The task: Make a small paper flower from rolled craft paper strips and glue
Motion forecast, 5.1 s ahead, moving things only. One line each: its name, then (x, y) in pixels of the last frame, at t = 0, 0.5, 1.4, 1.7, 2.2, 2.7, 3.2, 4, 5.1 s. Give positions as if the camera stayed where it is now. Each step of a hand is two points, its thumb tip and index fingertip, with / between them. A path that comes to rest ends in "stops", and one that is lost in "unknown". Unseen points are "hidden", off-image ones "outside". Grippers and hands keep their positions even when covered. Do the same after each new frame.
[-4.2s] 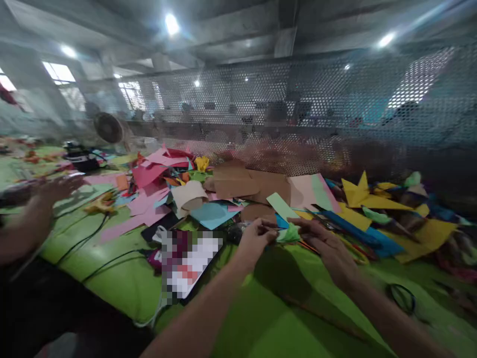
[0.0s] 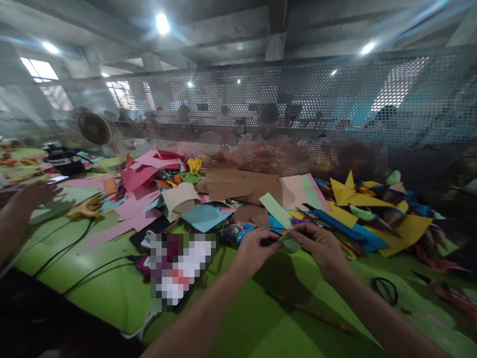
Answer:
light green paper flower: (289, 242) (290, 242) (285, 235) (282, 234) (280, 231) (284, 242) (289, 246) (289, 232) (288, 240)
left hand: (281, 245)/(284, 242) (281, 245)/(285, 242) (277, 239)/(278, 237) (275, 236)/(277, 234) (267, 223)/(268, 221) (271, 232)/(275, 232) (269, 229)/(276, 237) (279, 233)/(278, 241) (281, 243)/(284, 242)
right hand: (289, 230)/(289, 234) (288, 231)/(289, 235) (287, 231)/(291, 234) (287, 230)/(288, 229) (282, 238)/(284, 236) (287, 232)/(286, 227) (287, 232)/(288, 233) (285, 236)/(283, 232) (289, 230)/(294, 238)

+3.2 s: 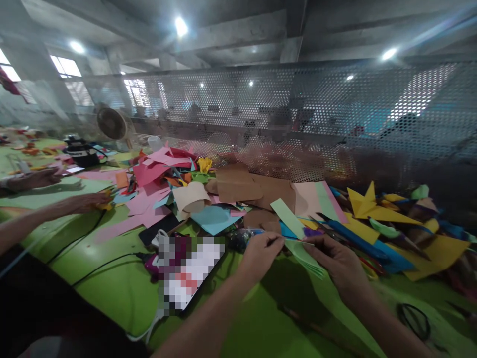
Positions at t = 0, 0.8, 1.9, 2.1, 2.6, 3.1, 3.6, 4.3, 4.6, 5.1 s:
light green paper flower: (306, 258) (306, 243) (304, 251) (304, 251) (300, 244) (300, 245) (302, 246) (304, 245) (303, 248) (300, 240)
left hand: (284, 237)/(290, 246) (295, 243)/(293, 250) (297, 253)/(299, 252) (297, 255)/(300, 253) (294, 249)/(295, 248) (293, 249)/(295, 247) (281, 235)/(284, 234) (296, 248)/(296, 245) (298, 254)/(295, 247) (290, 246)/(290, 249)
right hand: (304, 243)/(304, 243) (302, 246)/(298, 242) (306, 240)/(311, 250) (306, 242)/(305, 246) (306, 241)/(307, 247) (307, 239)/(306, 241) (303, 245)/(303, 245) (305, 239)/(307, 241) (306, 241)/(307, 242) (298, 248)/(294, 238)

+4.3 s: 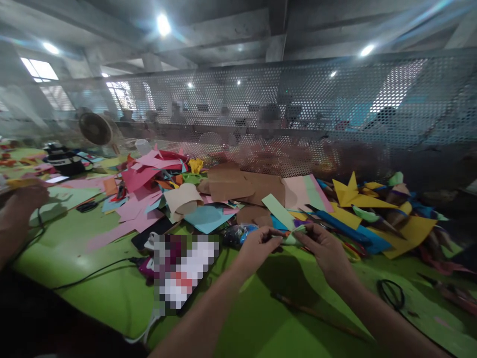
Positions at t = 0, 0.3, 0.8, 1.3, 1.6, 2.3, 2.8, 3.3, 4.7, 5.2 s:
light green paper flower: (293, 237) (292, 239) (289, 232) (291, 231) (292, 230) (293, 230) (291, 230) (289, 230) (292, 247) (290, 244)
left hand: (285, 240)/(285, 237) (287, 246)/(285, 239) (280, 239)/(281, 241) (282, 240)/(280, 243) (277, 232)/(280, 236) (281, 242)/(285, 237) (281, 242)/(285, 238) (278, 238)/(280, 245) (279, 232)/(280, 239) (272, 229)/(269, 238)
right hand: (293, 230)/(295, 233) (293, 232)/(296, 234) (287, 240)/(284, 230) (288, 239)/(287, 238) (289, 236)/(288, 234) (291, 235)/(289, 235) (290, 237)/(288, 235) (287, 239)/(288, 242) (290, 238)/(290, 236) (291, 236)/(289, 236)

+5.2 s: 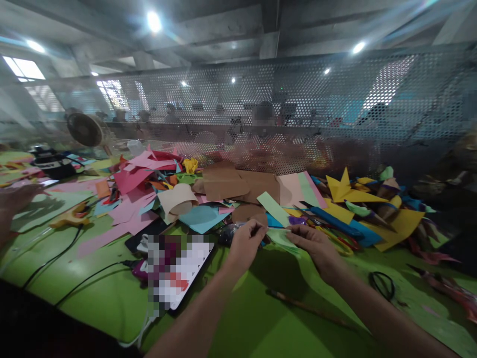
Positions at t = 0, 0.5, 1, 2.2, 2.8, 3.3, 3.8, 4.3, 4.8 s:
light green paper flower: (284, 241) (287, 242) (285, 231) (286, 236) (284, 234) (286, 232) (291, 237) (294, 240) (294, 241)
left hand: (267, 227)/(264, 236) (273, 233)/(275, 225) (279, 237)/(280, 234) (278, 241)/(279, 241) (278, 238)/(278, 238) (283, 239)/(278, 238) (288, 244)/(284, 243) (287, 248)/(287, 245) (288, 248)/(287, 247)
right hand: (285, 233)/(284, 233) (286, 235)/(284, 232) (293, 225)/(285, 226) (289, 228)/(291, 232) (300, 221)/(296, 218) (414, 222)/(381, 221) (299, 239)/(298, 236) (299, 238)/(304, 244) (300, 238)/(305, 245)

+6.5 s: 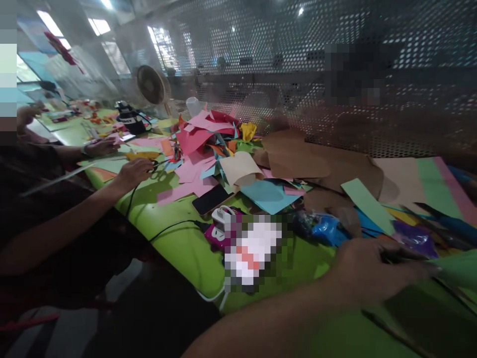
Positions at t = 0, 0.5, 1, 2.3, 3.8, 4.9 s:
light green paper flower: hidden hidden (448, 322) (408, 276) stops
small brown paper cone: (347, 221) (347, 221) (347, 221) (377, 214) (416, 233) (409, 234)

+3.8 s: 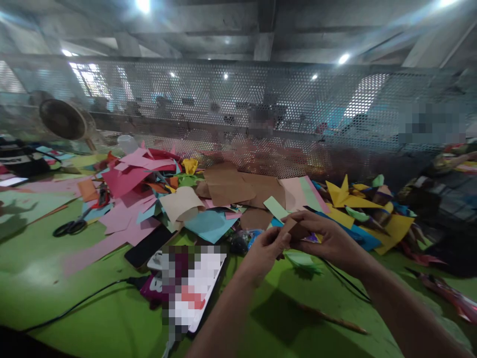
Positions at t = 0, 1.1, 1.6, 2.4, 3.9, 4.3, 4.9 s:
small brown paper cone: (292, 231) (287, 232) (281, 233) (282, 229) stops
yellow-handled scissors: hidden hidden hidden hidden (360, 238) (355, 244) (344, 255)
left hand: (293, 231)/(290, 241) (285, 231)/(282, 247) (277, 223)/(288, 245) (300, 238)/(287, 244) (292, 236)/(290, 235) stops
right hand: (290, 244)/(290, 243) (292, 247)/(286, 212) (289, 235)/(286, 225) (288, 230)/(286, 225) (352, 237)/(333, 220) unknown

